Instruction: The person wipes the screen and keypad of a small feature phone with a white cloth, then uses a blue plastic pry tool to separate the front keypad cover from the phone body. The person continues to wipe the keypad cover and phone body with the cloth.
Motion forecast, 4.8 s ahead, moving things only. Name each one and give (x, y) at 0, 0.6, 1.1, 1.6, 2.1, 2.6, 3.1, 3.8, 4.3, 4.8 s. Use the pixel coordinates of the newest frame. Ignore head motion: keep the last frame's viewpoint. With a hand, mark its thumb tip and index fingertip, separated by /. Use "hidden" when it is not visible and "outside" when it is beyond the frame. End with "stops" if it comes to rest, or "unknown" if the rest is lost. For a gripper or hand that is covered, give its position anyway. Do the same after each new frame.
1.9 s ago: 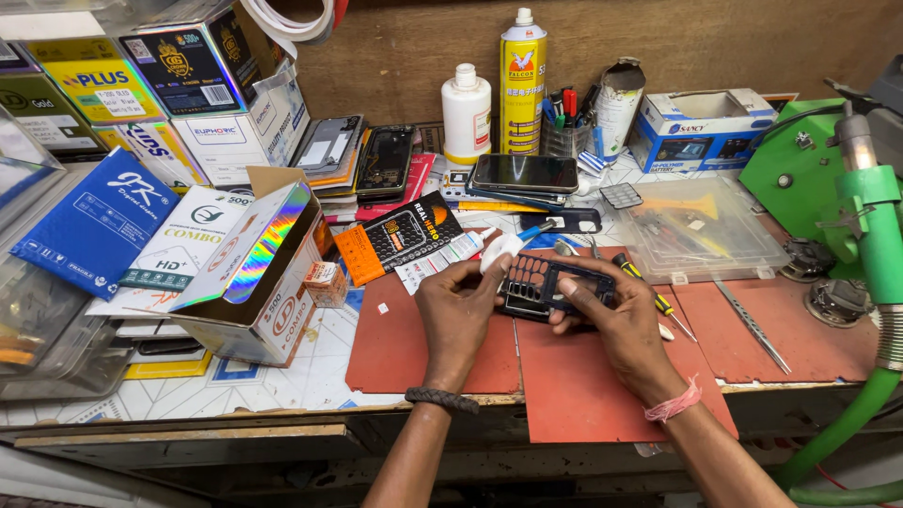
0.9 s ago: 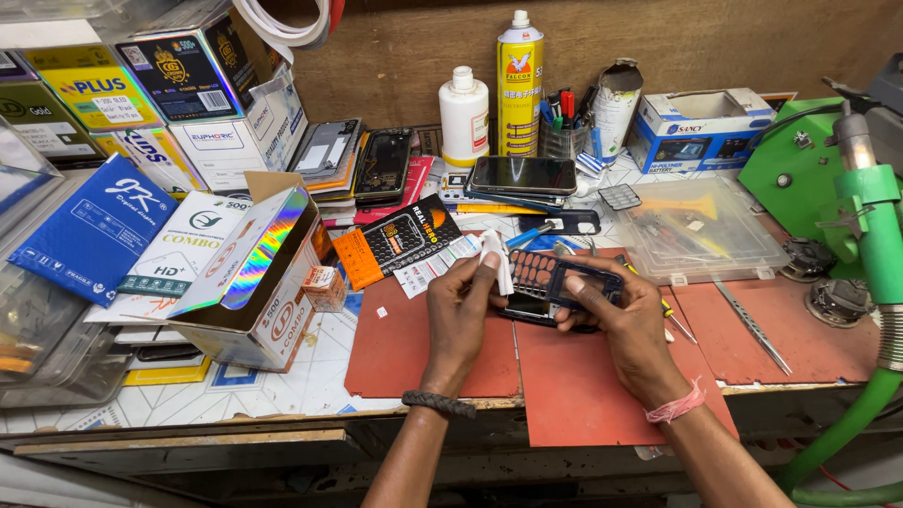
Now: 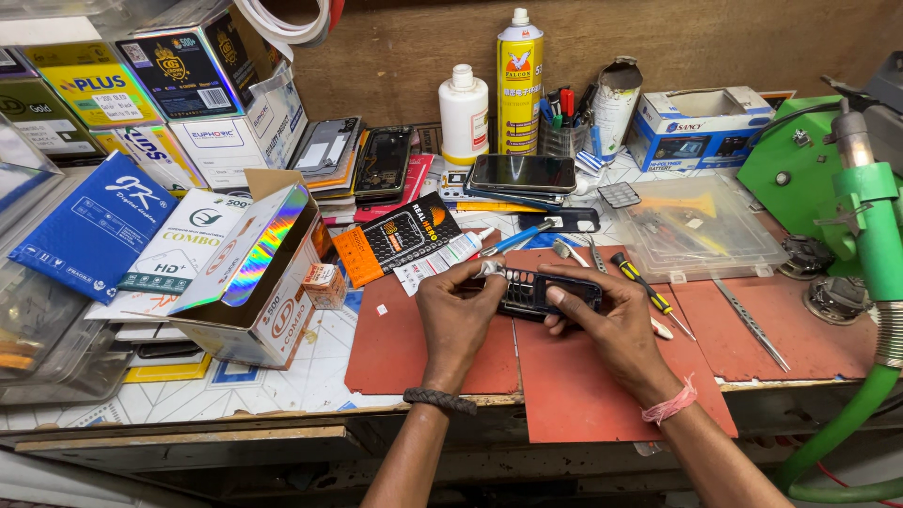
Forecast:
white cloth: (490, 268) (493, 265) (489, 267) (510, 277) (503, 277) (498, 264) (503, 266) (481, 254) (502, 259) (518, 274)
dark front keypad cover: (550, 289) (550, 284) (557, 276) (566, 272) (563, 272) (554, 276) (564, 270) (559, 265) (553, 272) (547, 276)
left hand: (497, 272)/(496, 255) (497, 270)/(500, 259) (483, 261)/(488, 242) (505, 268)/(509, 258) (510, 271)/(515, 266) (504, 268)/(506, 248) (508, 268)/(513, 279) (487, 264)/(480, 247) (515, 274)/(503, 246) (509, 270)/(508, 258)
right hand: (553, 294)/(544, 271) (556, 289)/(549, 262) (568, 280)/(560, 254) (575, 276)/(571, 251) (573, 278)/(568, 254) (562, 289)/(551, 276) (570, 281)/(570, 265) (563, 283)/(554, 264) (557, 290)/(549, 261) (553, 294)/(545, 266)

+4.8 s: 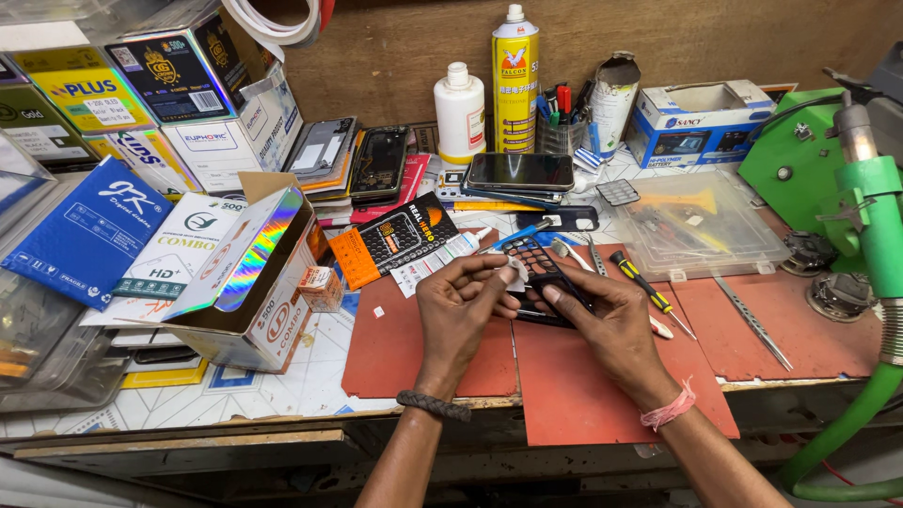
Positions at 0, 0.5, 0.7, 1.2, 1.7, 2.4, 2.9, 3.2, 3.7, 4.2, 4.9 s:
white cloth: (515, 274) (510, 273) (509, 274) (504, 265) (510, 276) (517, 259) (498, 255) (551, 295) (540, 290) (540, 288) (548, 293)
dark front keypad cover: (545, 275) (541, 280) (540, 281) (552, 271) (541, 280) (540, 276) (593, 262) stops
left hand: (506, 270)/(505, 258) (504, 268)/(510, 269) (507, 270)/(511, 268) (494, 269)/(498, 263) (504, 268)/(510, 264) (507, 271)/(507, 260) (493, 268)/(488, 251) (542, 314)/(544, 302) (535, 301)/(526, 297) (528, 303)/(528, 297) (536, 309)/(531, 305)
right hand: (550, 293)/(542, 265) (547, 299)/(539, 272) (549, 298)/(541, 272) (558, 287)/(553, 259) (550, 297)/(542, 269) (552, 295)/(544, 269) (587, 268)/(583, 248) (589, 268)/(585, 250) stops

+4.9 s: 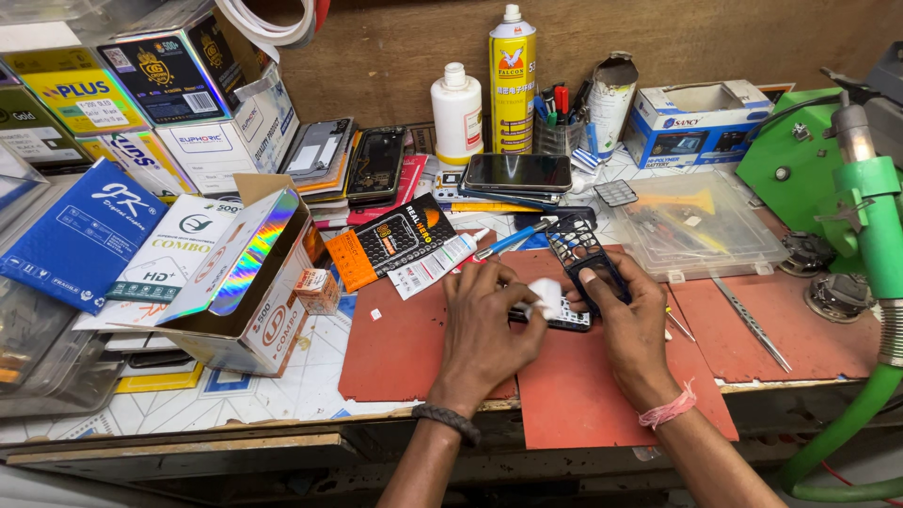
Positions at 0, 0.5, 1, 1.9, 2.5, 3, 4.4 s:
white cloth: (546, 296) (516, 297) (541, 323) (502, 278) (529, 303) (455, 263) hidden
dark front keypad cover: (587, 260) (589, 261) (588, 259) (591, 261) (589, 262) (589, 264) (473, 243)
feature phone body: (553, 312) (553, 312) (553, 312) (553, 312) (553, 312) (553, 312) (546, 282)
left hand: (534, 313)/(529, 309) (519, 288)/(505, 271) (537, 320)/(540, 312) (500, 284)/(507, 274) (524, 305)/(538, 299) (456, 276)/(461, 259) (485, 268)/(451, 235)
right hand: (585, 272)/(581, 259) (587, 272)/(582, 260) (586, 272)/(582, 257) (588, 273)/(583, 259) (587, 273)/(585, 258) (591, 271)/(582, 257) (540, 307)/(561, 251)

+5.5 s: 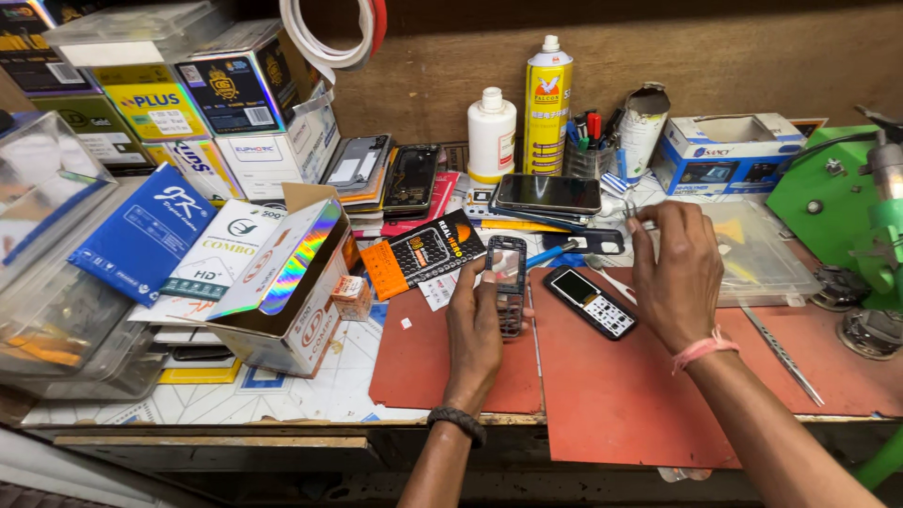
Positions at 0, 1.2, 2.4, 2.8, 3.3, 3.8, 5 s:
dark front keypad cover: (505, 282) (513, 286) stops
curved metal tweezers: (632, 214) (538, 334) (541, 332) (536, 330) (536, 328) (547, 334) (542, 336)
left hand: (488, 272)/(502, 262) (521, 283)/(527, 270) stops
right hand: (635, 225)/(646, 222) (536, 342)/(527, 326) stops

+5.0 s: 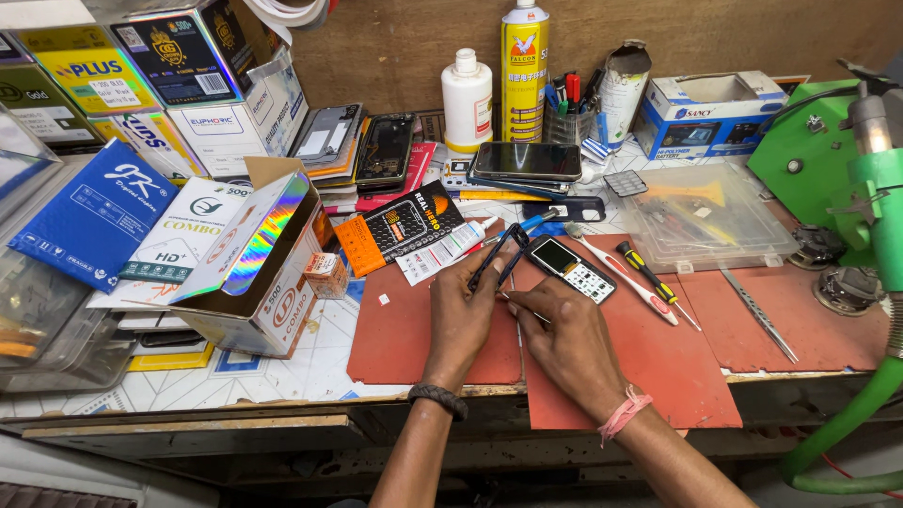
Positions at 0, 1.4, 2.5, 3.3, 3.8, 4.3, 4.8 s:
right hand: (519, 310)/(509, 295) (512, 318)/(502, 302) (510, 323)/(497, 309) (511, 319)/(500, 305) stops

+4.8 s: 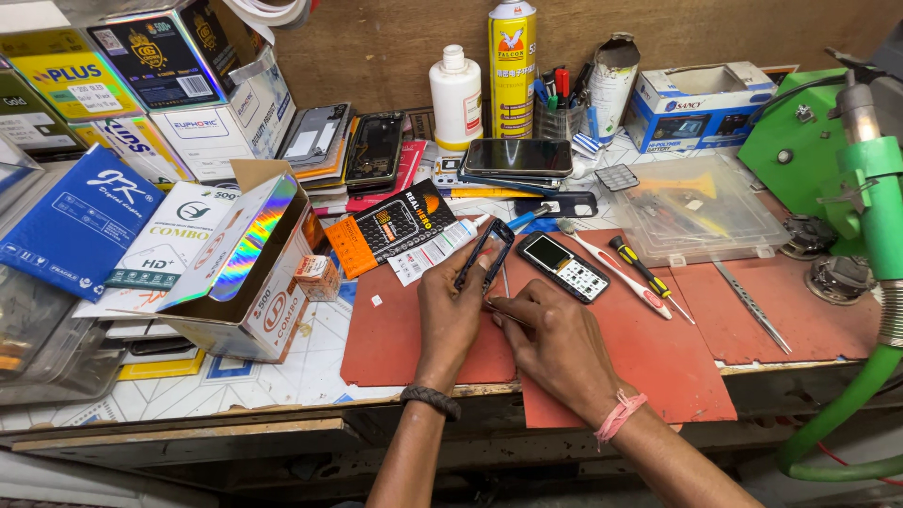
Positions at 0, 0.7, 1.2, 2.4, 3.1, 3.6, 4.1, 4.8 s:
dark front keypad cover: (484, 255) (485, 258) (482, 255) (470, 250) (461, 250) (436, 257) (509, 295) (537, 293)
curved metal tweezers: (501, 310) (503, 307) (498, 317) (763, 294) stops
blue pry tool: (525, 219) (525, 219) (525, 219) hidden (501, 227) (518, 268) (497, 307) hidden
left hand: (488, 255)/(492, 236) (490, 254)/(490, 234) (488, 253)/(491, 240) (469, 246)/(475, 234) (461, 243)/(456, 239) (398, 245)/(457, 244) (487, 252)/(456, 224) (577, 320)/(534, 258)
right hand: (504, 320)/(495, 302) (507, 312)/(496, 296) (500, 323)/(489, 309) (679, 273)/(666, 243) (523, 225)/(516, 214) (534, 276)/(533, 265) (512, 317)/(500, 301) (532, 294)/(520, 292)

